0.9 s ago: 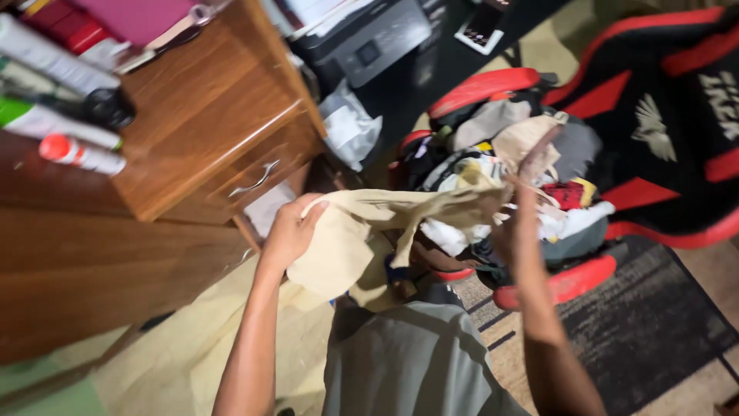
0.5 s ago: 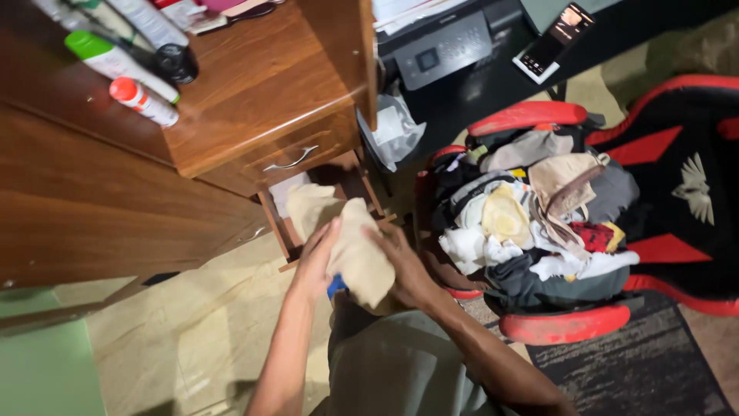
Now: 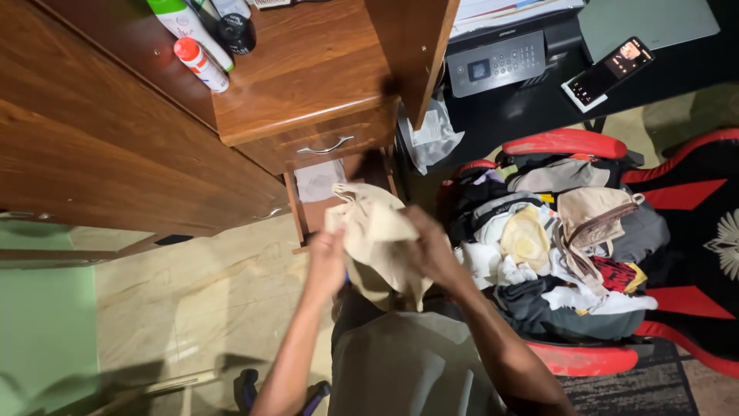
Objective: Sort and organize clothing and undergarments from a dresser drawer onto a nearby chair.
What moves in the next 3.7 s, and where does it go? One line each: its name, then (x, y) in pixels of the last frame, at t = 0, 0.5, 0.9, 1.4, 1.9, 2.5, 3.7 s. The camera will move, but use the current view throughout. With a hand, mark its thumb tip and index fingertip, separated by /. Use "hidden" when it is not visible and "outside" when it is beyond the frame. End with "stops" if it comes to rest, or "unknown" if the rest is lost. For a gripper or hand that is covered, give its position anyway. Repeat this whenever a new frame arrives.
beige undergarment: (375, 240) (394, 195) (404, 202) (398, 205) (435, 203) (430, 236) (398, 227)
left hand: (345, 226)/(353, 231) (323, 173)/(327, 157) (324, 183)/(314, 145) (344, 194)/(346, 190) (426, 233)/(435, 200) (414, 236)/(409, 228) (378, 246)/(371, 203)
right hand: (403, 243)/(389, 211) (474, 204)/(466, 204) (491, 202)/(481, 196) (467, 202)/(452, 204) (441, 243)/(455, 197) (468, 226)/(460, 209) (423, 233)/(430, 196)

